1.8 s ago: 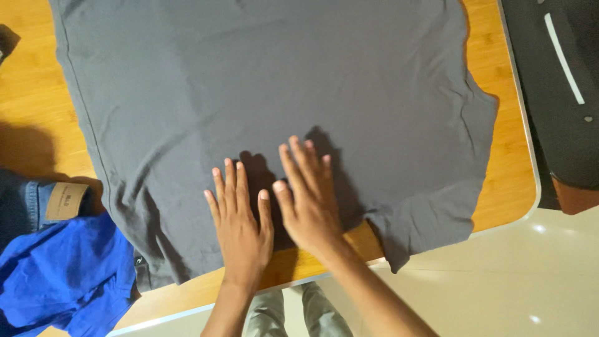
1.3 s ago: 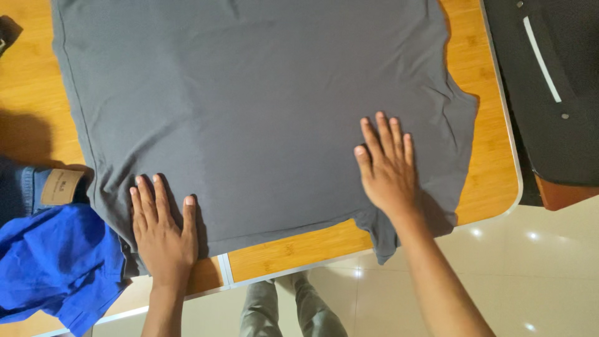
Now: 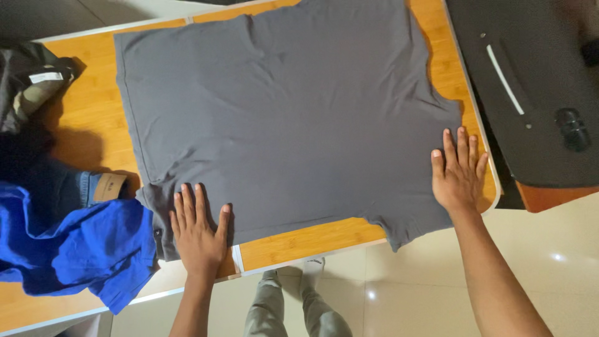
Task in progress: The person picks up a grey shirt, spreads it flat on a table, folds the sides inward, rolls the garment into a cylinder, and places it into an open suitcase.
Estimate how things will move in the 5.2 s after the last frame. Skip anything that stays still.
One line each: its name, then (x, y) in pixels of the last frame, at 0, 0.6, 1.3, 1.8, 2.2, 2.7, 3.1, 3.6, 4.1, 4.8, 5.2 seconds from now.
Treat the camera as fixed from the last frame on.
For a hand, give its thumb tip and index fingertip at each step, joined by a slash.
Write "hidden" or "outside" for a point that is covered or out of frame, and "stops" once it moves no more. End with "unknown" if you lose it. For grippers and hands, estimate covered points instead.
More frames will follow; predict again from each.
grey T-shirt: (290, 126) (288, 110) (293, 118) (291, 132) (290, 132) (292, 130) (298, 125) (296, 119) (293, 127) (298, 129) (303, 119)
bright blue garment: (61, 243) (61, 243) (61, 243) (61, 243) (61, 243) outside outside outside outside stops
left hand: (226, 209)/(194, 185) (234, 199)/(217, 174) (217, 235)/(188, 216) (185, 256)/(160, 241) (178, 257)/(164, 247) (174, 253)/(162, 261) (156, 242)/(147, 242) (127, 198)/(116, 202) (186, 263)/(167, 266) (192, 257)/(168, 255) (257, 219)/(231, 192)
right hand: (434, 153)/(446, 130) (330, 175)/(340, 146) (443, 177)/(458, 153) (452, 185)/(478, 160) (446, 188)/(469, 160) (446, 191)/(483, 163) (440, 192)/(474, 165) (440, 187)/(474, 159) (445, 185)/(477, 156) (441, 204)/(463, 184) (415, 201)/(431, 177)

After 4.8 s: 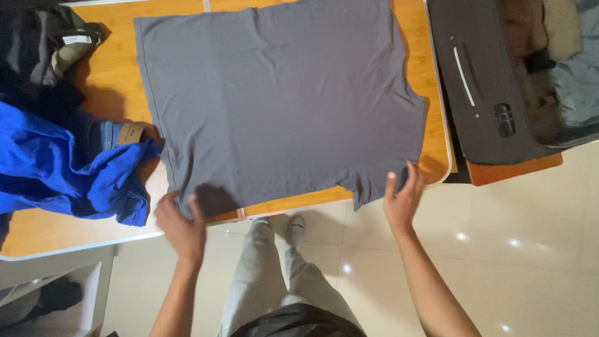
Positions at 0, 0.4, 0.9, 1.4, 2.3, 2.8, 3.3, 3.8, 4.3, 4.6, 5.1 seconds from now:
grey T-shirt: (285, 105) (290, 99) (292, 111) (289, 116) (298, 119) (283, 114) (279, 90) (268, 68) (271, 62) (271, 57) (276, 70)
left hand: (195, 197)/(175, 193) (248, 174)/(229, 152) (231, 207)/(214, 187) (214, 231)/(186, 221) (186, 229)/(175, 222) (166, 223)/(161, 204) (159, 185)/(156, 173) (153, 145)/(153, 139) (151, 122)/(149, 115) (152, 104)/(148, 98) (165, 123)/(151, 120)
right hand: (391, 174)/(411, 162) (373, 173)/(388, 155) (401, 184)/(436, 184) (397, 192)/(405, 191) (430, 210)/(435, 200) (442, 177)/(439, 169) (435, 131)/(436, 118) (425, 84)/(426, 73) (415, 59)/(415, 53) (409, 49)/(408, 45) (398, 117)/(411, 109)

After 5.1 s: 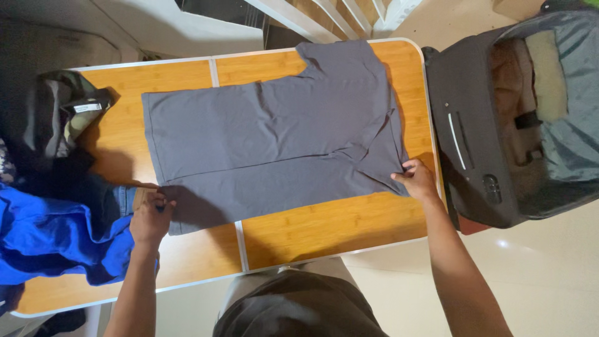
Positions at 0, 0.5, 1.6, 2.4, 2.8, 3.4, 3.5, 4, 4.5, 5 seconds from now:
grey T-shirt: (276, 143) (276, 142) (275, 140) (276, 140) (274, 139) (272, 140) (269, 141) (270, 165) (270, 172) (276, 174)
left hand: (175, 202)/(162, 200) (173, 200)/(166, 203) (171, 192)/(161, 191) (176, 188)/(162, 191) (160, 178)/(153, 182) (199, 186)/(187, 175) (217, 197)/(204, 181) (215, 228)/(202, 205) (194, 207)/(183, 188) (190, 202)/(188, 189)
right hand: (393, 176)/(406, 167) (404, 160)/(406, 158) (371, 102)/(373, 106) (361, 115)/(366, 101) (353, 119)/(351, 111) (327, 150)/(335, 134) (319, 169)/(327, 150) (326, 214)/(330, 193) (366, 185)/(385, 170) (373, 153)/(386, 141)

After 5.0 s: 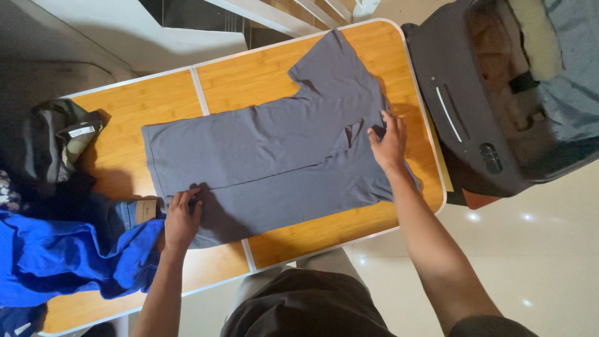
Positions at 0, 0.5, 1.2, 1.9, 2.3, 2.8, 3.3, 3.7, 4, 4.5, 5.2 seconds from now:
grey T-shirt: (279, 164) (277, 159) (277, 156) (287, 162) (290, 164) (290, 165) (285, 173) (286, 162) (289, 162) (288, 149) (296, 172)
left hand: (199, 201)/(195, 189) (200, 196)/(195, 191) (197, 197)/(190, 189) (221, 206)/(209, 195) (231, 234)/(214, 216) (213, 232)/(185, 222) (217, 236)/(199, 217) (192, 167)/(179, 150) (172, 140)/(169, 115) (166, 130)/(162, 127) (168, 168)/(165, 167)
right hand: (372, 130)/(382, 115) (362, 118)/(366, 109) (371, 116)/(377, 94) (358, 179)/(367, 156) (335, 191)/(339, 170) (344, 191)/(350, 171) (359, 188)/(369, 168) (362, 110)/(374, 90) (335, 57)/(352, 29) (358, 44)/(355, 35) (417, 106)/(414, 99)

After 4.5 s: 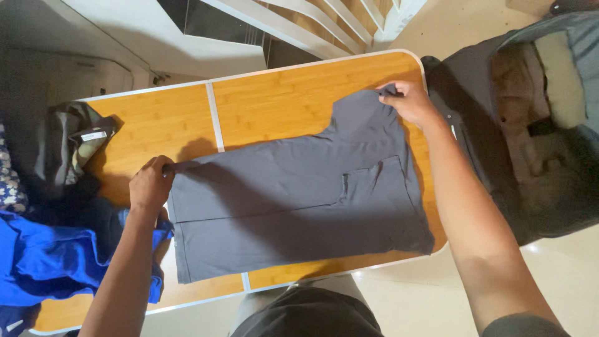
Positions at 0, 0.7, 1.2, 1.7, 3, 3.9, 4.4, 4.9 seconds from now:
grey T-shirt: (295, 199) (300, 231) (303, 242) (298, 243) (294, 246) (293, 241) (291, 249) (293, 240)
left hand: (174, 169)/(171, 165) (171, 210)/(168, 209) (180, 254)/(179, 252) (179, 267)/(177, 264) (175, 274)/(172, 271) (178, 280)/(179, 267) (176, 277)/(175, 270) (178, 276)/(178, 277)
right hand: (381, 101)/(378, 91) (436, 181)/(434, 173) (432, 251)/(433, 245) (426, 272)/(425, 265) (381, 273)/(379, 268) (363, 272)/(380, 253) (422, 225)/(422, 219) (418, 270)/(416, 261)

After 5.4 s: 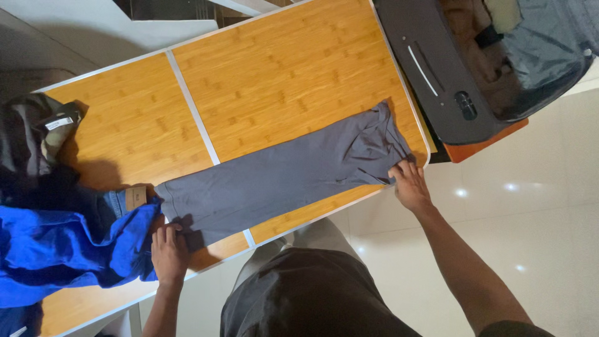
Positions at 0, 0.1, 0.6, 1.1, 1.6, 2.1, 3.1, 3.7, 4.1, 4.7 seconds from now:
grey T-shirt: (283, 178) (282, 178) (282, 183) (285, 179) (285, 178) (276, 175) (279, 171) (280, 154) (281, 160) (276, 169)
left hand: (180, 235)/(180, 228) (180, 235)/(180, 227) (182, 236)/(181, 228) (182, 233)/(181, 226) (185, 230)/(183, 227) (207, 233)/(194, 220) (195, 223)/(191, 222) (149, 151)/(152, 145) (148, 177)/(150, 173) (187, 226)/(187, 215)
right hand: (399, 184)/(391, 174) (401, 180)/(396, 171) (384, 106)/(392, 109) (403, 108)/(407, 101) (385, 121)/(394, 118) (338, 175)/(339, 159) (363, 142)/(366, 134) (358, 87)/(358, 75) (375, 96)/(369, 88) (389, 153)/(384, 146)

